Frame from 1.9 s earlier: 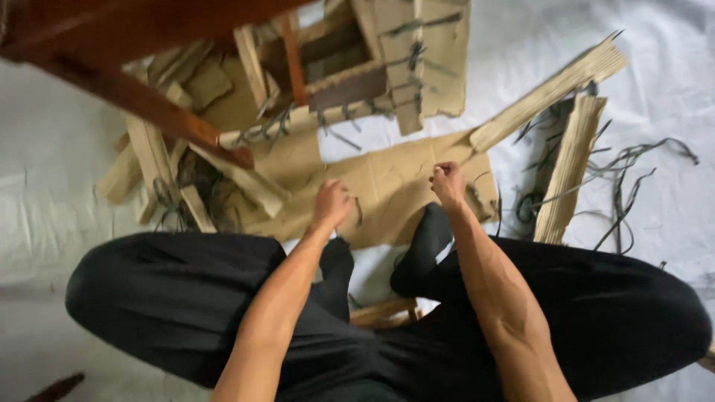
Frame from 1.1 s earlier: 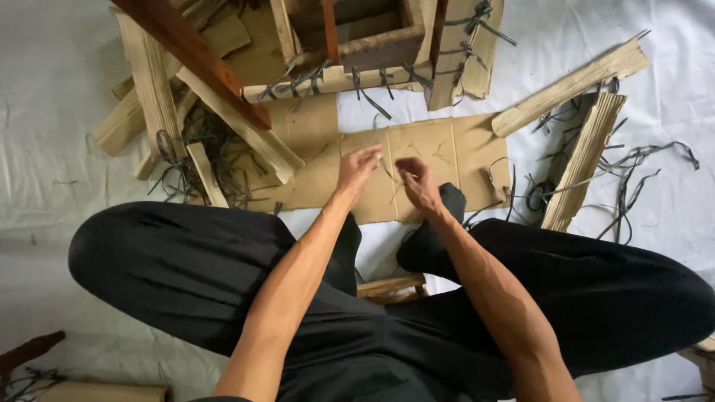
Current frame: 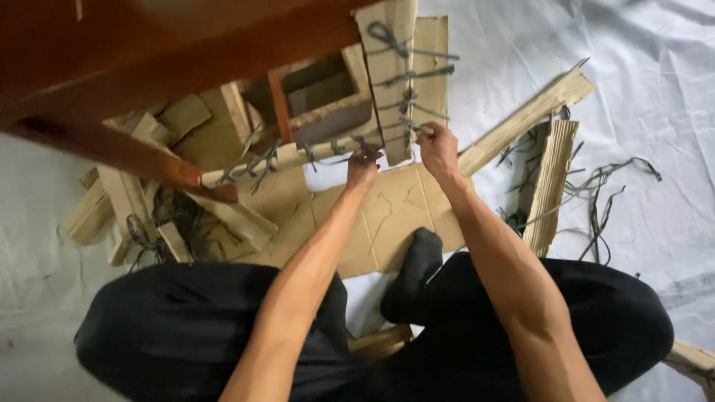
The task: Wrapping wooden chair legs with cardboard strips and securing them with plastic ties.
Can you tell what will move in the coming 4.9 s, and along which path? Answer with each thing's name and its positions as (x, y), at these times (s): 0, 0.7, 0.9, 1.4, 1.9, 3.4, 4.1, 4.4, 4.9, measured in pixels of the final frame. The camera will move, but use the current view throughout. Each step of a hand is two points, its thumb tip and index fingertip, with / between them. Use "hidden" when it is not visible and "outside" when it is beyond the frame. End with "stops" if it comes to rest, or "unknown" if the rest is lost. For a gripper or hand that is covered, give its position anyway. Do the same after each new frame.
thin gray plastic tie: (398, 136) (398, 151) (402, 152) (403, 170) (406, 173) (411, 167) (416, 153) stops
left hand: (375, 150)/(379, 149) (364, 160)/(366, 167) (375, 163)/(378, 167) (390, 168)/(389, 169) (404, 182)/(402, 182) (409, 168)/(402, 167) (388, 162)/(384, 167) (386, 169)/(385, 172) (413, 161)/(412, 168)
right hand: (422, 133)/(419, 129) (415, 147)/(414, 144) (421, 154)/(425, 154) (412, 178)/(414, 175) (412, 170)/(415, 163) (417, 171)/(417, 166) (436, 147)/(437, 148) (433, 140)/(437, 142) (436, 142)/(437, 141)

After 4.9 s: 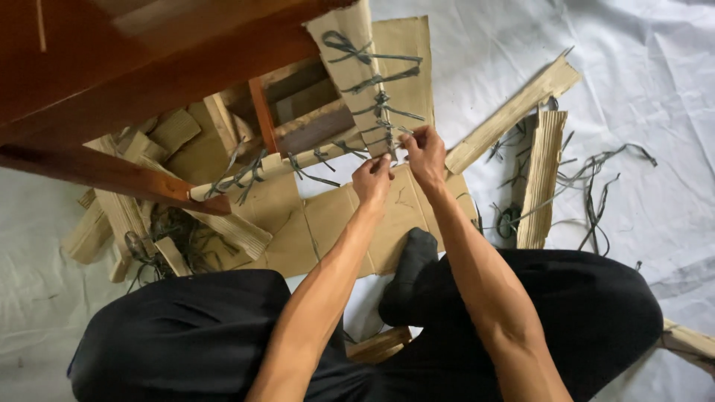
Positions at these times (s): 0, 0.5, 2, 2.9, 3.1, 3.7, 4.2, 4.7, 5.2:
left hand: (388, 155)/(389, 161) (391, 155)/(387, 159) (384, 152)/(386, 158) (380, 157)/(381, 159) (381, 158)/(379, 162) (381, 158)/(380, 160) (378, 158)/(375, 161) (377, 165)/(375, 155) (383, 160)/(378, 160)
right hand: (407, 134)/(409, 133) (399, 149)/(401, 148) (389, 161)/(388, 165) (395, 157)/(389, 159) (395, 151)/(390, 158) (395, 153)/(392, 154) (394, 153)/(398, 152) (396, 154)/(396, 154) (407, 153)/(411, 148)

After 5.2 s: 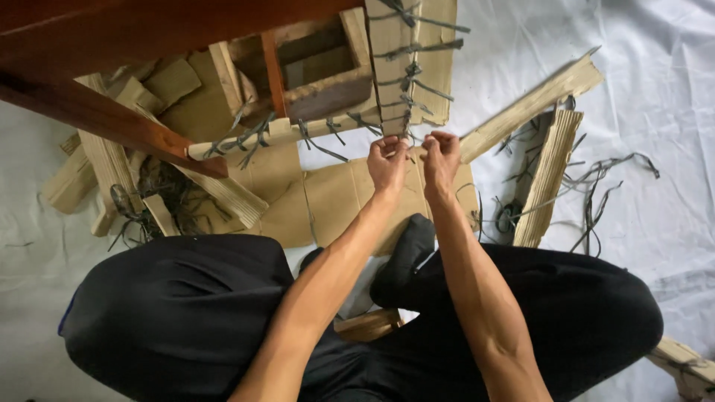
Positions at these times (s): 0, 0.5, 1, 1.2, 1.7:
right hand: (428, 137)/(432, 133) (412, 140)/(416, 139) (424, 134)/(425, 134) stops

